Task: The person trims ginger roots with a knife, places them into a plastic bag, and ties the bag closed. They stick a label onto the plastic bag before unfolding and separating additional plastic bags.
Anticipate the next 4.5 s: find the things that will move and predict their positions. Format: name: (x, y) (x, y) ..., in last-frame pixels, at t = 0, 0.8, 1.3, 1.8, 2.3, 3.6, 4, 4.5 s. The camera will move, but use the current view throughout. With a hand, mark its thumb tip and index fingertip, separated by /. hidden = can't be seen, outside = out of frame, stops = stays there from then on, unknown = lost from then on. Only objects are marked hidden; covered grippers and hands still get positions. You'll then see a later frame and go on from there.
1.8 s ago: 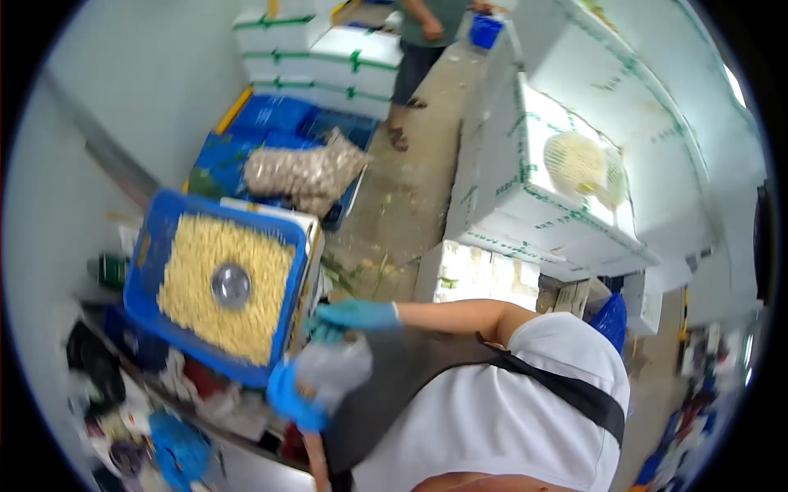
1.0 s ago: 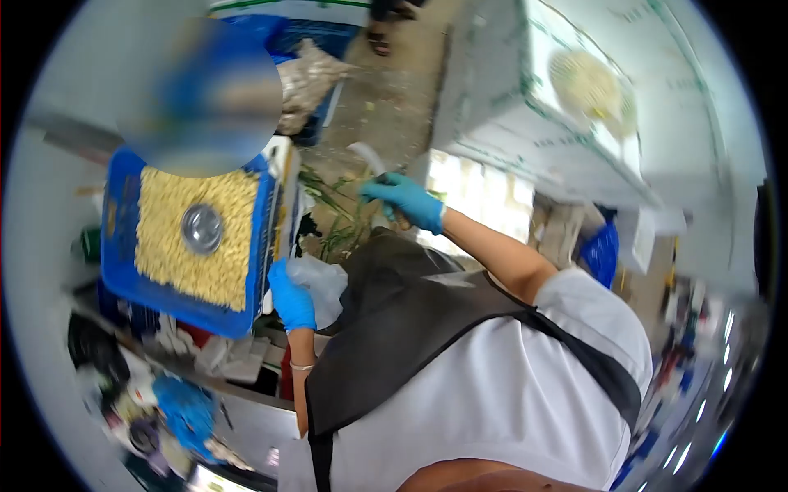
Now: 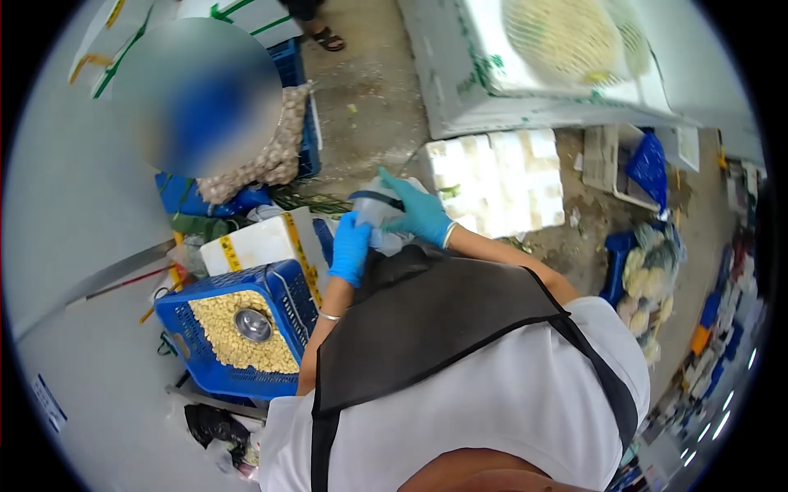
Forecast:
curved knife: (389, 202) (280, 39) outside outside outside outside outside outside
small translucent plastic bag: (388, 219) (245, 62) (211, 22) outside (180, 3) (185, 27) outside (193, 5)
open white foam box with yellow tape: (108, 43) (108, 43) (108, 43) (108, 43) (108, 43) outside outside outside
large clear plastic liner bag: hidden (109, 20) (109, 20) (109, 20) (109, 20) (109, 20) (109, 20) outside
left hand: (367, 224)/(365, 217) (205, 63)/(208, 54) (179, 44)/(181, 42) outside (147, 24)/(152, 23) (212, 5)/(202, 12) outside outside
right hand: (389, 220)/(386, 169) (277, 50)/(279, 41) outside outside outside outside outside outside

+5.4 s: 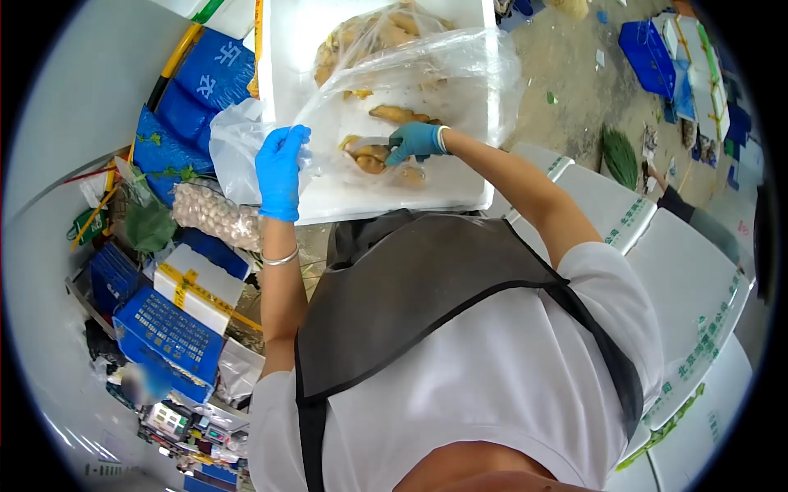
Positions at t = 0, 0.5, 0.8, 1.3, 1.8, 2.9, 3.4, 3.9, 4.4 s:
curved knife: (388, 143) (387, 75) (387, 41) (447, 99) (447, 140) (446, 168) (450, 157) (432, 147) hidden
small translucent plastic bag: (240, 150) (218, 139) (207, 132) (191, 163) (260, 180) (284, 179) (284, 169) (316, 192) (353, 152)
large clear plastic liner bag: (400, 64) (387, 57) (379, 53) (393, 65) (393, 65) (393, 65) (393, 65) (393, 65) (392, 53)
large branched ginger root: hidden (373, 57) (366, 59) (392, 104) (362, 150) (386, 158) (409, 211) (325, 193) (346, 158)

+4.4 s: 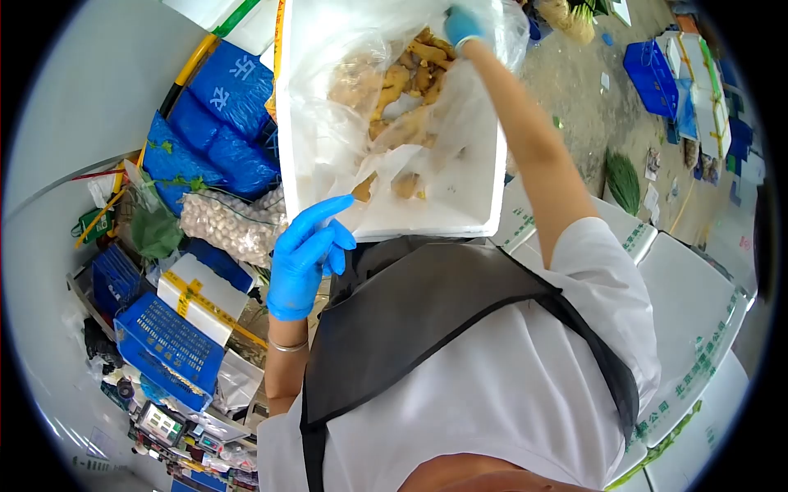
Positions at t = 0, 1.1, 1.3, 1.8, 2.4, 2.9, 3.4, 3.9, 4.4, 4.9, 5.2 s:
curved knife: hidden (451, 167) (455, 121) (449, 141) (438, 173) (404, 92) (602, 51) (452, 126) (276, 251) (245, 415) (250, 435)
small translucent plastic bag: (373, 184) (334, 183) (327, 188) (327, 194) (331, 232) (310, 219) (332, 227) (270, 298) (275, 365) (270, 403) (269, 417)
large clear plastic liner bag: (406, 80) (405, 94) (405, 94) (405, 94) (405, 94) (420, 102) (409, 99) (409, 99) (409, 99) hidden hidden
large branched ginger root: (364, 188) hidden hidden hidden (320, 286) (326, 249) (322, 245) hidden hidden hidden hidden
long ginger root: (427, 55) (414, 149) (385, 158) (356, 189) (438, 95) (321, 223) (336, 240) hidden hidden hidden hidden
knobby ginger root: hidden hidden hidden hidden hidden hidden (404, 180) (399, 84) (239, 343) (261, 436) (263, 446)
left hand: (330, 229)/(346, 202) (399, 181)/(403, 162) (393, 177)/(400, 166) (353, 203)/(378, 201) (243, 354)/(254, 248) (254, 412)/(233, 274) (253, 382)/(256, 244) (228, 472)/(192, 385) (246, 404)/(242, 386) (255, 443)/(254, 436) (261, 450)/(259, 443)
right hand: (441, 24)/(441, 20) (432, 141)/(402, 132) (431, 134)/(424, 125) (426, 152)/(420, 139) (462, 141)/(425, 108) (374, 127)/(363, 121) (560, 43)/(547, 35) (412, 72)/(416, 60) (286, 273)/(264, 249) (253, 418)/(253, 413) (259, 437)/(261, 435)

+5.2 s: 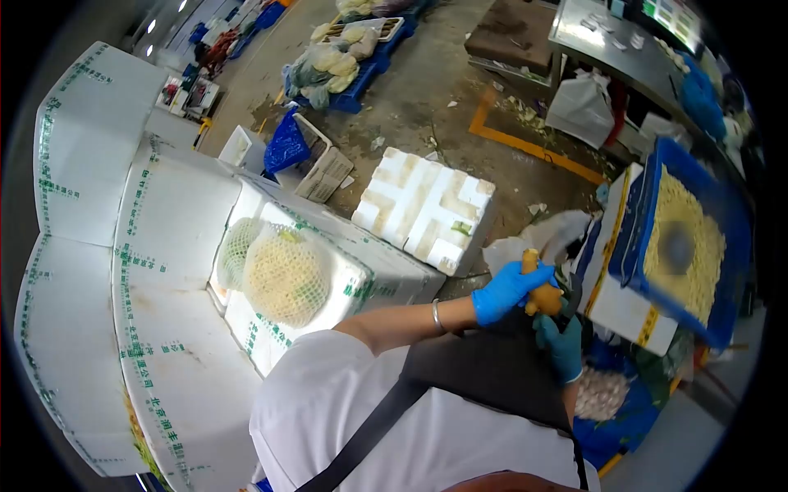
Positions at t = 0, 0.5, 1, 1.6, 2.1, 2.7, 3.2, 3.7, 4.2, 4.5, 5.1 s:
curved knife: (569, 310) (603, 165) (568, 18) outside outside outside (591, 34) (607, 37) (589, 117) (534, 246) (424, 415)
small translucent plastic bag: (536, 242) (539, 138) (532, 21) outside outside (520, 9) (529, 11) (529, 11) (529, 11) hidden hidden
knobby ginger root: (540, 287) (511, 98) (553, 13) outside outside (520, 2) outside hidden hidden hidden hidden
left hand: (550, 270)/(552, 286) (503, 85)/(517, 97) (553, 8)/(555, 15) outside outside (510, 1)/outside outside outside (613, 55)/(625, 51) (609, 143)/(630, 155) (551, 387)/(551, 405)
right hand: (545, 318)/(543, 309) (594, 171)/(589, 163) (558, 16)/(556, 14) outside outside outside (595, 36)/(592, 34) (606, 36)/(609, 38) (585, 109)/(585, 122) (541, 231)/(539, 237) (438, 415)/(442, 416)

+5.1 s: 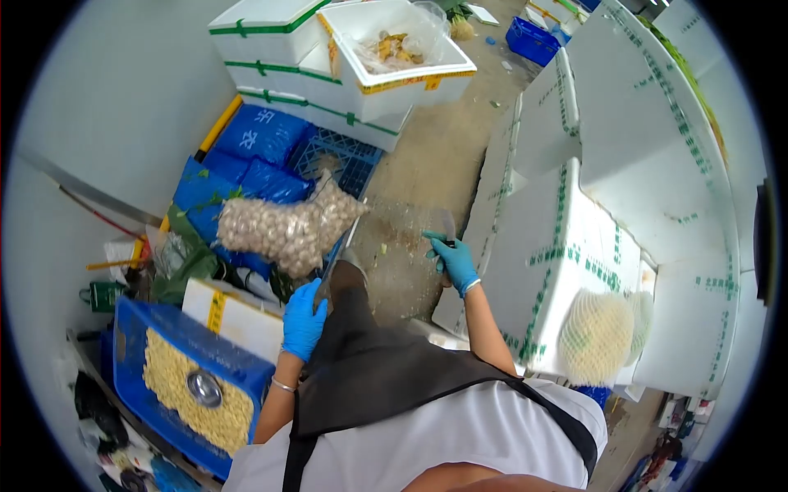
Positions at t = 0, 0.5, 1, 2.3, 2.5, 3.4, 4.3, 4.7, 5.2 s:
curved knife: (449, 236) (450, 76) (414, 26) (409, 20) (407, 27) (408, 18) (394, 26) (447, 42) (456, 41)
thick ginger root: hidden hidden (390, 35) (413, 30) (411, 37) (399, 31) (375, 44) (384, 41) (411, 40)
left hand: (322, 301)/(315, 280) (353, 80)/(352, 73) (403, 42)/(404, 44) (403, 20)/(402, 24) (397, 27)/(399, 33) (386, 22)/(389, 30) (363, 32)/(373, 32) (392, 34)/(384, 28) (412, 43)/(413, 44)
right hand: (435, 240)/(428, 235) (437, 78)/(431, 76) (413, 28)/(410, 30) (412, 17)/(407, 24) (404, 26)/(402, 36) (400, 17)/(406, 20) (396, 31)/(389, 25) (443, 44)/(442, 38) (451, 46)/(457, 38)

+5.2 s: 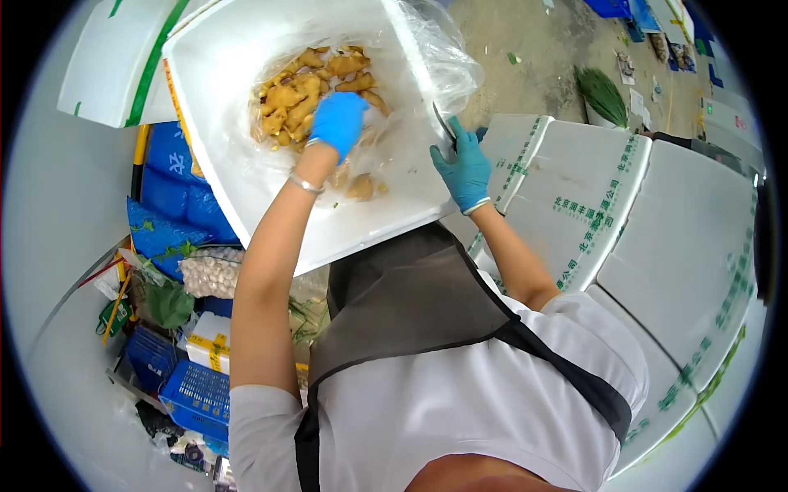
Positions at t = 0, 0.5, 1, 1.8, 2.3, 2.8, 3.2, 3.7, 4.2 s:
curved knife: (448, 133) (447, 132) (363, 105) (259, 354) (286, 432) (305, 461) (329, 475) (320, 482) (316, 476)
thick ginger root: (355, 89) (343, 67) (343, 67) hidden hidden hidden hidden hidden hidden
slender ginger root: hidden (363, 97) (309, 165) (274, 420) (300, 438) (320, 464) (339, 473) (325, 481) (323, 476)
left hand: (353, 112)/(358, 106) (355, 102)/(351, 97) (307, 187)/(313, 165) (283, 424)/(271, 409) (301, 444)/(294, 439) (327, 470)/(324, 465) (343, 475)/(341, 472) (330, 483)/(328, 480) (336, 470)/(343, 471)
right hand: (433, 150)/(455, 120) (436, 147)/(452, 121) (373, 109)/(352, 90) (270, 360)/(261, 353) (300, 435)/(293, 428) (312, 462)/(309, 457) (333, 475)/(333, 472) (322, 483)/(322, 479) (320, 476)/(318, 473)

